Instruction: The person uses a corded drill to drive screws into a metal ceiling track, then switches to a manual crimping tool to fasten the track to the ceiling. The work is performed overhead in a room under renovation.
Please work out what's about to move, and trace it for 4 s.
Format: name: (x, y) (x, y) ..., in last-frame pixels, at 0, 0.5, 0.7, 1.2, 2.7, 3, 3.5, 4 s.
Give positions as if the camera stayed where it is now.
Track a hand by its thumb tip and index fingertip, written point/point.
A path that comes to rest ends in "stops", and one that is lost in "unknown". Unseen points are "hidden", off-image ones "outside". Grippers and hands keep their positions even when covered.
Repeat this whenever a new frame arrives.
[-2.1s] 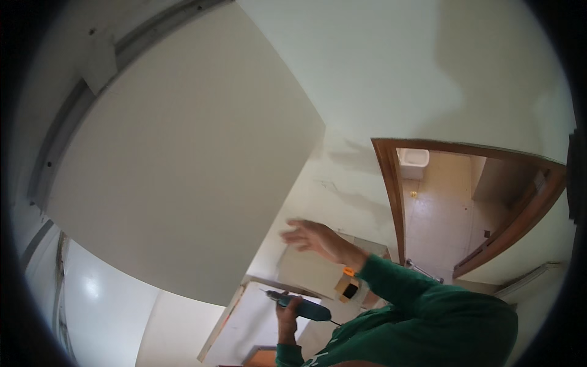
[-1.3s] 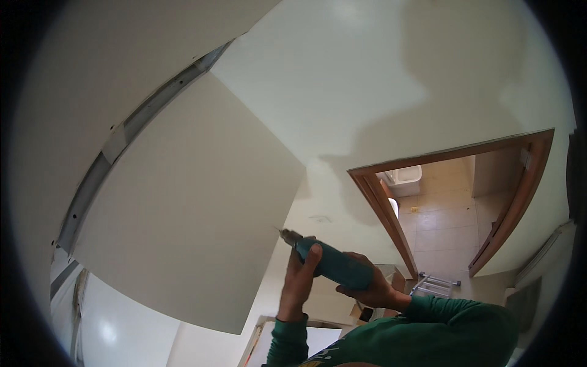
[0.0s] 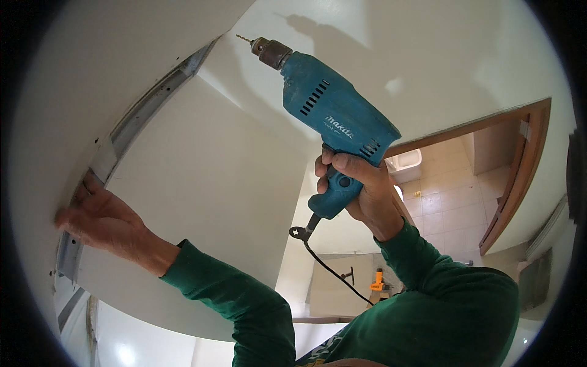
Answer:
teal corded drill: (335, 110) (334, 120) (345, 122) (338, 131) (337, 124) (334, 123) (335, 121) (325, 118)
left hand: (60, 216)/(52, 196) (142, 208)/(123, 199) (193, 123)/(170, 104) (188, 98)/(189, 59) (208, 74)/(214, 43) (204, 67)/(191, 44) (227, 59)/(216, 43) (226, 52)/(210, 37)
right hand: (339, 159)/(327, 145) (336, 159)/(324, 143) (346, 159)/(332, 144) (337, 171)/(322, 149) (339, 164)/(321, 147) (332, 164)/(318, 145) (342, 161)/(328, 149) (341, 160)/(330, 134)

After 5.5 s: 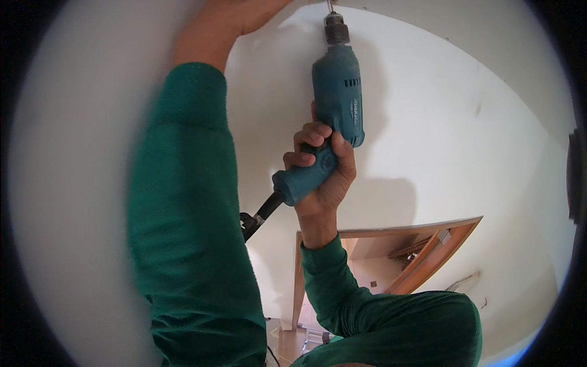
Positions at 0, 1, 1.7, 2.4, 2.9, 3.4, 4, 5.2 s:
teal corded drill: (338, 96) (331, 106) (340, 108) (332, 103) (333, 103) (336, 89) (334, 88) (326, 134)
left hand: outside outside (389, 1)/outside outside outside outside outside (272, 5)/outside
right hand: (340, 136)/(322, 110) (330, 144)/(319, 136) (332, 146)/(315, 118) (316, 138)/(308, 127) (315, 139)/(309, 128) (314, 117)/(307, 103) (321, 127)/(311, 108) (319, 178)/(306, 163)

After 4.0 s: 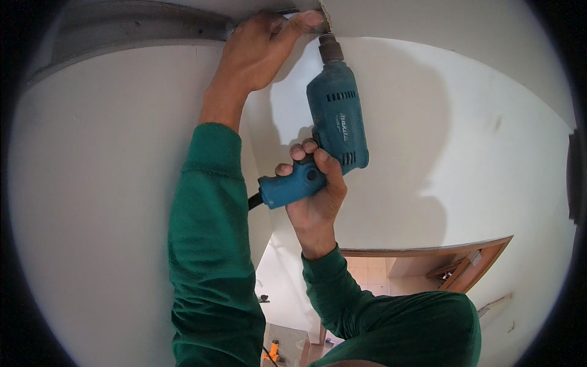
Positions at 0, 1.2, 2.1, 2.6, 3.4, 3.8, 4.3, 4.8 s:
teal corded drill: (338, 117) (335, 162) (311, 167) (290, 154) (224, 147) (205, 152) (211, 153) (188, 162)
left hand: (315, 22)/(288, 22) (278, 37)/(257, 31) (266, 34)/outside (276, 16)/outside (225, 22)/(200, 11) (232, 1)/outside (235, 11)/outside (229, 14)/(202, 3)
right hand: (324, 157)/(318, 138) (324, 204)/(316, 189) (305, 219)/(300, 205) (286, 213)/(280, 199) (217, 216)/(215, 198) (210, 225)/(211, 163) (216, 222)/(218, 166) (187, 248)/(195, 193)

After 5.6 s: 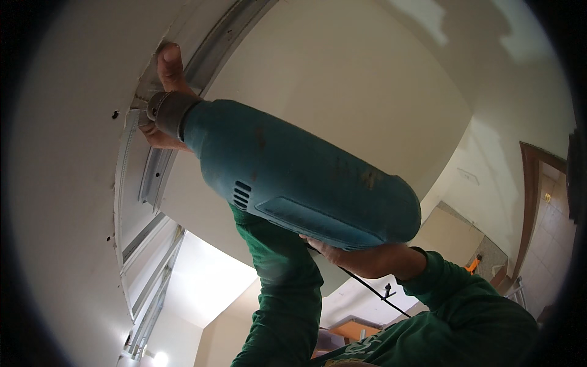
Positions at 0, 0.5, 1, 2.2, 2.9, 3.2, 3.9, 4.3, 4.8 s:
teal corded drill: (299, 174) (295, 186) (291, 188) (348, 159) (325, 250) (288, 268) (256, 274) (233, 271) (223, 272)
left hand: (182, 45)/(165, 68) (174, 52)/(160, 75) (173, 59)/(163, 83) (188, 61)/(178, 87) (146, 255)/(150, 246) (132, 242)/(126, 231) (126, 223)/(119, 232) (132, 224)/(124, 224) (123, 234)/(127, 232)
right hand: (315, 259)/(313, 195) (311, 266)/(312, 199) (303, 248)/(314, 177) (338, 244)/(322, 232) (322, 306)/(319, 286) (298, 316)/(286, 308) (268, 310)/(262, 300) (252, 305)/(244, 296) (256, 306)/(238, 301)

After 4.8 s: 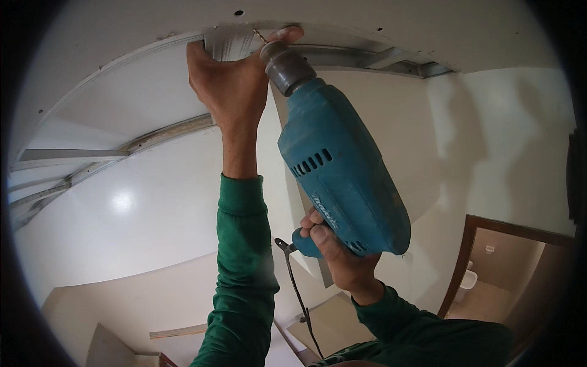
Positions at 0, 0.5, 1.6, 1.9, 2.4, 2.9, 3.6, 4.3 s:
teal corded drill: (344, 165) (347, 166) (331, 198) (332, 199) (345, 198) (344, 193) (324, 196) (408, 236)
left hand: (291, 35)/(229, 41) (277, 39)/(232, 37) (300, 47)/(236, 52) (305, 47)/(241, 49) (301, 43)/(238, 48) (304, 42)/(242, 44) (296, 37)/(236, 34) (288, 50)/(242, 23)
right hand: (311, 243)/(306, 221) (313, 238)/(314, 214) (298, 251)/(334, 196) (303, 253)/(335, 200) (309, 254)/(333, 208) (310, 248)/(328, 207) (338, 214)/(311, 211) (373, 281)/(373, 259)

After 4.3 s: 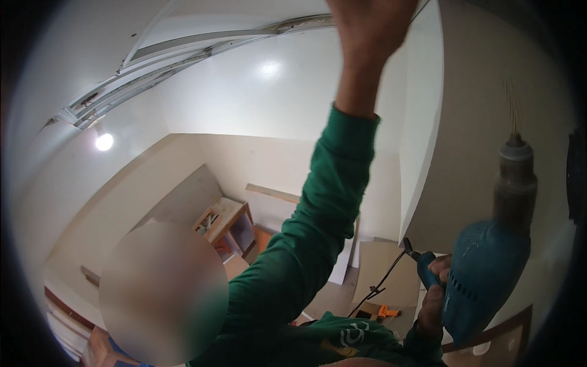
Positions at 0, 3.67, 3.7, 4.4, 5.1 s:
teal corded drill: (484, 273) (285, 297) (282, 298) (279, 325) (278, 324)
left hand: outside (281, 282)/(280, 289) (282, 283)/(282, 291) (285, 326)/(276, 318) (260, 313)/(255, 309)
right hand: (426, 279)/(446, 260) (279, 311)/(287, 304) (276, 312)/(284, 304) (329, 356)/(337, 354) (318, 356)/(322, 356)

